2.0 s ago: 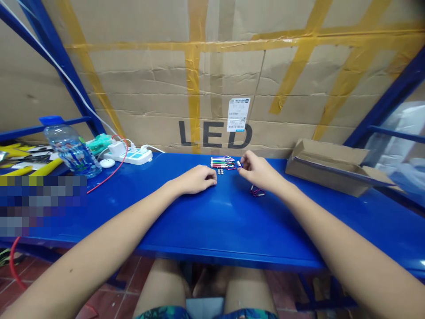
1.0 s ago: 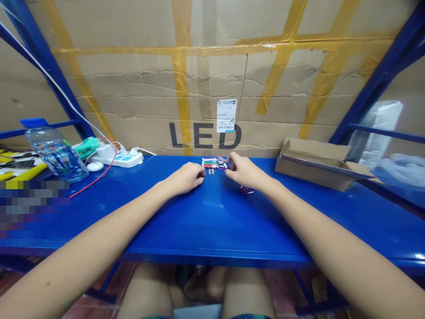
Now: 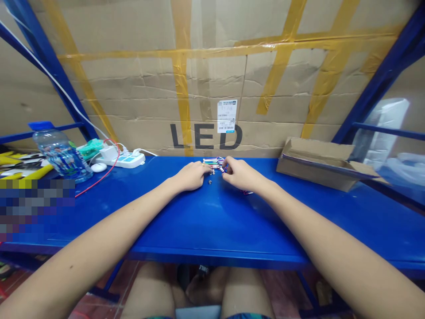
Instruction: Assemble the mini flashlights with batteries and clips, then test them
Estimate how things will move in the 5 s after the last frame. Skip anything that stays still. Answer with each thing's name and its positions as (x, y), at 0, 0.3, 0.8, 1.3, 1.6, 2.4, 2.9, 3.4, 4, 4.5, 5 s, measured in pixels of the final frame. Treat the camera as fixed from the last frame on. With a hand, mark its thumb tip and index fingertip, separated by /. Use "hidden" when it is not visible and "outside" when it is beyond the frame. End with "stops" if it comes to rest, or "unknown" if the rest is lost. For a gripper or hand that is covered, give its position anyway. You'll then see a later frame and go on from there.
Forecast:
purple mini flashlight: (224, 167) (223, 169) (218, 176) (217, 177) (217, 177) (219, 180) (219, 178) stops
silver button battery: hidden hidden (205, 179) (210, 171) (215, 174) hidden hidden hidden hidden hidden hidden
silver button battery: hidden hidden hidden hidden hidden (207, 181) (205, 180) (217, 175) hidden hidden hidden
silver button battery: hidden hidden (208, 181) (208, 181) (208, 181) (208, 181) (208, 181) (208, 181) (208, 180) (211, 169) (217, 173)
left hand: (203, 175)/(213, 175) (201, 176)/(210, 178) (202, 178)/(206, 178) (207, 171)/(209, 173) (214, 175)/(218, 176) (205, 178)/(210, 180) (203, 178)/(203, 180) (217, 178)/(221, 180) (207, 181)/(211, 182) (208, 170)/(211, 170) (216, 178)/(221, 178)
right hand: (225, 175)/(224, 170) (225, 176)/(224, 171) (222, 182)/(218, 181) (221, 183)/(217, 181) (221, 183)/(217, 182) (220, 184)/(215, 183) (220, 184)/(216, 183) stops

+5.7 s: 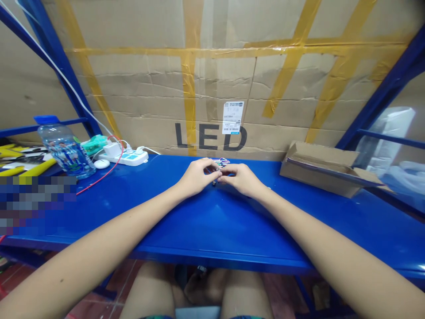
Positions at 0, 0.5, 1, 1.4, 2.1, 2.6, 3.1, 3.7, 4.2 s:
purple mini flashlight: (218, 174) (208, 164) (218, 170) (218, 173) (219, 176) stops
small metal end cap: (214, 184) (214, 186) (222, 170) (221, 174) hidden hidden hidden hidden hidden
left hand: (220, 173)/(219, 172) (210, 159)/(215, 157) (220, 171)/(219, 172) (219, 175)/(218, 177) (219, 175)/(219, 178) (219, 172)/(221, 177) (220, 175)/(224, 172) (220, 173)/(221, 177) (220, 179)/(220, 180)
right hand: (219, 179)/(215, 178) (215, 184)/(216, 186) (222, 170)/(224, 172) (222, 173)/(225, 174) (222, 177)/(228, 186) (223, 177)/(228, 185) (225, 175)/(230, 184) (224, 176)/(230, 184) (224, 179)/(230, 186)

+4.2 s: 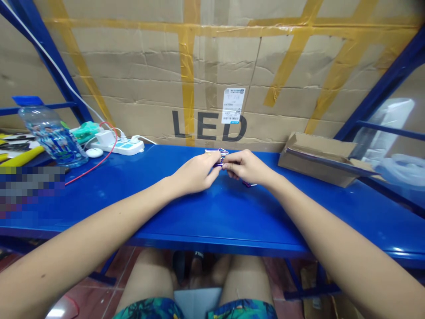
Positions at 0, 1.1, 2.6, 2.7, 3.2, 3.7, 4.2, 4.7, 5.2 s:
purple mini flashlight: (220, 165) (219, 167) (219, 165) (219, 164) (220, 163) (219, 166) (211, 162) (213, 162) (216, 166)
purple flashlight clip piece: hidden hidden hidden hidden hidden hidden (248, 179) (235, 175) (221, 167)
right hand: (224, 167)/(230, 175) (224, 168)/(225, 176) (222, 166)/(229, 173) (222, 165)/(228, 172) (225, 164)/(228, 172) (226, 167)/(227, 175) (239, 161)/(241, 167) (237, 179)/(238, 181) (220, 167)/(223, 172)

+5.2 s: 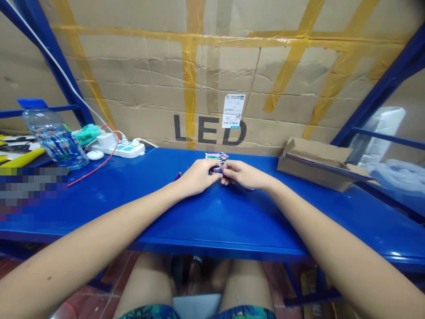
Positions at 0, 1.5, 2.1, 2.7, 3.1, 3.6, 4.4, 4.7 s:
purple mini flashlight: (217, 170) (221, 162) (218, 160) (216, 157) (219, 165) (221, 165) (214, 172) (214, 173)
purple flashlight clip piece: (222, 171) (225, 162) (224, 161) hidden hidden hidden hidden hidden
left hand: (219, 173)/(221, 174) (219, 165)/(219, 164) (215, 162)/(217, 158) (212, 157)/(210, 153) (220, 162)/(217, 163) (223, 159)/(222, 163) (193, 130)/(219, 146) (193, 130)/(219, 149)
right hand: (220, 170)/(223, 176) (225, 162)/(228, 167) (227, 158)/(228, 164) (223, 160)/(227, 163) (218, 170)/(217, 174) (220, 170)/(216, 174) (218, 176)/(215, 182) (217, 177)/(215, 185)

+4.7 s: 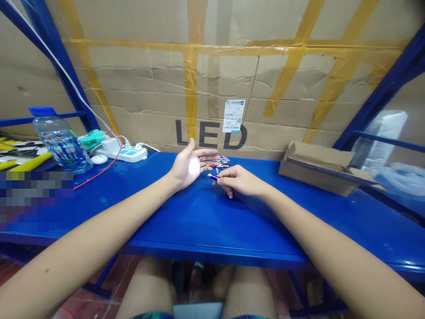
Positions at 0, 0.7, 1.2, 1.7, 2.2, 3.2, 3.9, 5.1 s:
purple mini flashlight: (214, 177) (215, 175) (214, 176) (215, 174) (219, 170) (217, 170) (213, 154) (213, 157)
left hand: (193, 135)/(219, 153) (195, 136)/(219, 154) (195, 136)/(218, 154) (195, 136)/(218, 154) (194, 137)/(217, 154) (194, 135)/(215, 153) (193, 154)/(195, 159) (193, 169)/(182, 169)
right hand: (217, 181)/(216, 189) (218, 180)/(217, 188) (216, 180)/(216, 187) (217, 178)/(217, 185) (222, 169)/(222, 179) (220, 170)/(223, 179) (212, 154)/(209, 155) (218, 149)/(213, 151)

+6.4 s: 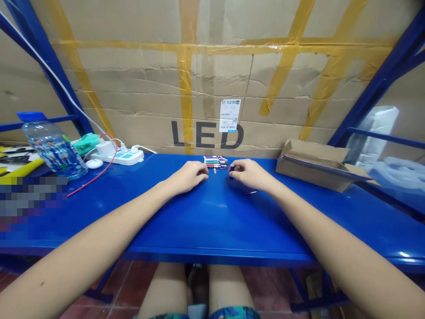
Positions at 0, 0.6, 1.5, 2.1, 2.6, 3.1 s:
bunch of colored mini flashlights: (216, 162) (216, 162) (220, 162) (222, 170) (221, 174) (225, 173)
left hand: (208, 176)/(208, 177) (206, 168)/(215, 170) (220, 161)/(220, 156) (219, 170)/(222, 165) (218, 167)/(222, 163) (221, 182)/(217, 185)
right hand: (231, 173)/(230, 175) (233, 176)/(233, 178) (232, 176)/(235, 178) (233, 178)/(236, 180) (233, 178)/(236, 181) (234, 181)/(233, 183)

